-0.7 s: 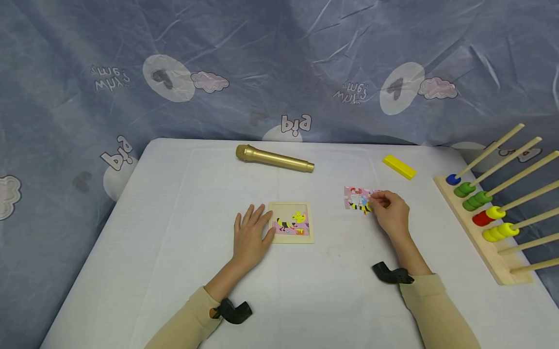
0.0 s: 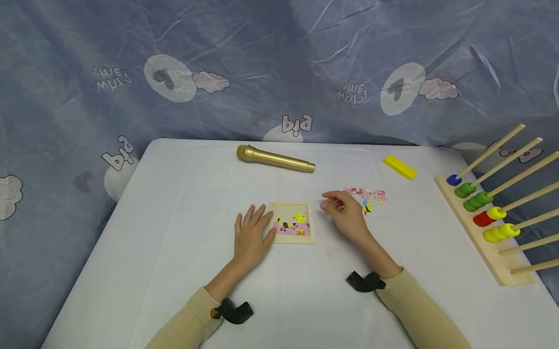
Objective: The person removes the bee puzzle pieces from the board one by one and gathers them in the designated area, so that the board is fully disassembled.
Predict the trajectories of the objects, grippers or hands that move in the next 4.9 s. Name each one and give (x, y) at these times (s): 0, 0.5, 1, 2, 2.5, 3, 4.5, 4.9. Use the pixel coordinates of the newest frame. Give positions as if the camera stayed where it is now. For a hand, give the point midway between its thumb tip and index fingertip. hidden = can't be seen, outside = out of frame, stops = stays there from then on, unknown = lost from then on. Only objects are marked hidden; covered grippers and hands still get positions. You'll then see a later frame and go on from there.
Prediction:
puzzle piece with yellow bee face: (301, 218) (301, 218) (300, 218) (300, 218) (302, 218) (308, 209) (381, 206) (379, 206)
right hand: (329, 201) (310, 208) (309, 212) (311, 218) (312, 215) (318, 206) (395, 201) (393, 203)

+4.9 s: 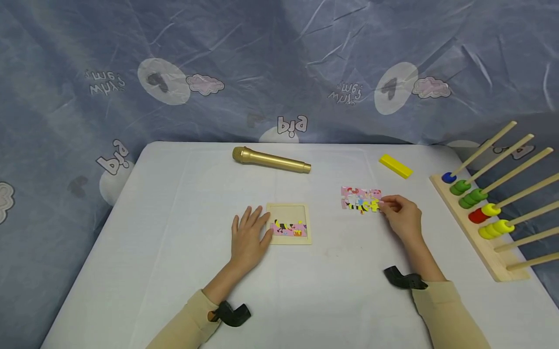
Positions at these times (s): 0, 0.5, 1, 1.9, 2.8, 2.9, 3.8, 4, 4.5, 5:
pink corner puzzle piece with bee tail: (276, 229) (276, 229) (276, 229) (276, 229) (276, 229) (276, 229) (275, 228) (275, 228) (275, 226) (294, 216)
right hand: (389, 201) (389, 203) (390, 201) (319, 202) (284, 221) (284, 222) (285, 230) (285, 230) (284, 226) (303, 214)

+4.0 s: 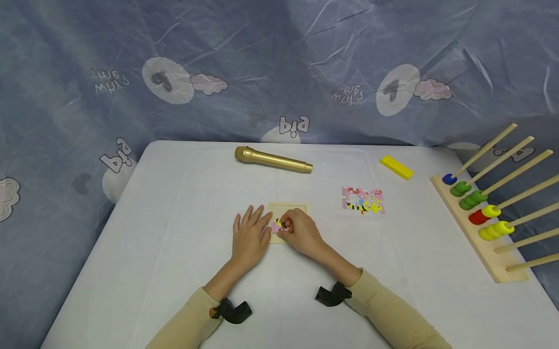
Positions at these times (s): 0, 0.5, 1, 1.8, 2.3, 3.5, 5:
pink corner puzzle piece with bee tail: (277, 227) (277, 225) (296, 216) (350, 213) (349, 214) hidden (349, 215)
right hand: (286, 229) (286, 225) (305, 213) (360, 211) (360, 212) (339, 208) (295, 224)

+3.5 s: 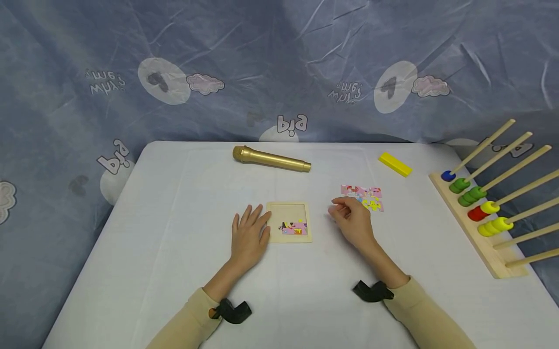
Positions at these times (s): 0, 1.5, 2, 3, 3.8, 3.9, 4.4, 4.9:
pink edge puzzle piece with bee legs: (287, 229) (288, 228) (287, 227) (287, 229) (323, 216) (333, 215) (365, 214) (363, 216)
right hand: (338, 207) (294, 224) (295, 227) (298, 228) (335, 211) (343, 210) (376, 207) (376, 211)

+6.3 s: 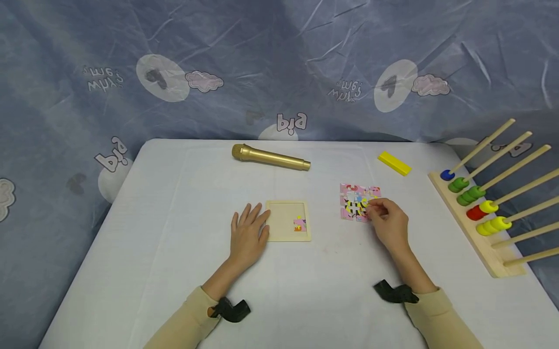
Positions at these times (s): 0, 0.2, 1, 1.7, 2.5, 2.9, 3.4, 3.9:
pink corner puzzle piece with orange honey pot: (300, 226) (300, 226) (300, 226) (300, 225) (300, 225) (302, 222) (343, 211) (379, 213)
right hand: (375, 206) (362, 206) (306, 219) (306, 224) (309, 226) (311, 220) (353, 208) (391, 208)

